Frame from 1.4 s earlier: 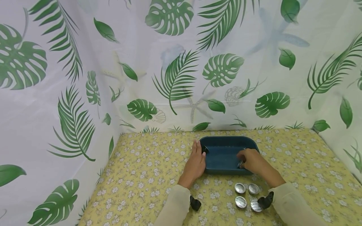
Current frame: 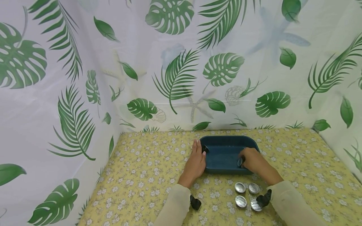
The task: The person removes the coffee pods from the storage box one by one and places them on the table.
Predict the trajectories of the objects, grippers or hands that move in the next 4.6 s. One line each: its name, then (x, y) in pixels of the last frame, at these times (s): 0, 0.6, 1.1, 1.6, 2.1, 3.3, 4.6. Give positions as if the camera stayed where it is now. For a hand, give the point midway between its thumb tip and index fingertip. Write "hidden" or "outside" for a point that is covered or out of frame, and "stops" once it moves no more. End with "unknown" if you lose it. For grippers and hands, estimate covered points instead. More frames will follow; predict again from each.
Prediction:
dark coffee pod with silver foil lid: (241, 162) (240, 159) (239, 156) (239, 155) (240, 156) (248, 168) (262, 180)
right hand: (241, 158) (239, 157) (238, 154) (237, 152) (239, 153) (246, 163) (258, 174)

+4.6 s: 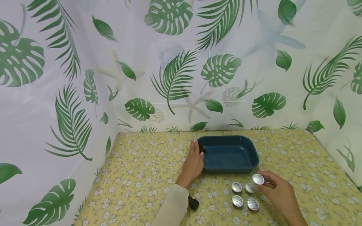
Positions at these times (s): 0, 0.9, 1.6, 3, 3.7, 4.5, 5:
dark coffee pod with silver foil lid: (258, 180) (262, 182) (264, 185) stops
right hand: (255, 173) (258, 177) (260, 180) (258, 181) (267, 180) (256, 167) (239, 158)

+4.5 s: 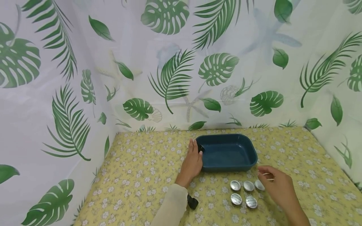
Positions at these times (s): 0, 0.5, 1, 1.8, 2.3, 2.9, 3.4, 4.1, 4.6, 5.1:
right hand: (254, 165) (238, 156) (228, 152) (218, 149) (214, 149) (211, 149) (208, 148) stops

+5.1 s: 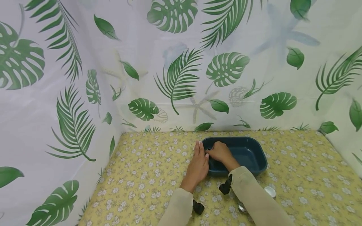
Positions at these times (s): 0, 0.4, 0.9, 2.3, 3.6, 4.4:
dark coffee pod with silver foil lid: (209, 150) (210, 150) (212, 151) (221, 152) (233, 163) (244, 171)
right hand: (213, 149) (213, 150) (214, 150) (223, 150) (232, 158) (241, 166)

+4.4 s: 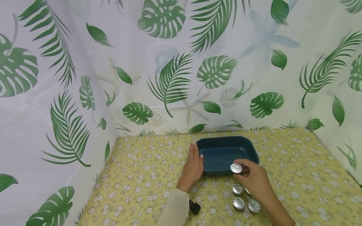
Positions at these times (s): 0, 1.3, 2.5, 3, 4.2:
dark coffee pod with silver foil lid: (236, 168) (256, 186) (271, 204) (268, 205) (265, 205)
right hand: (234, 164) (252, 179) (265, 195) (263, 197) (261, 197)

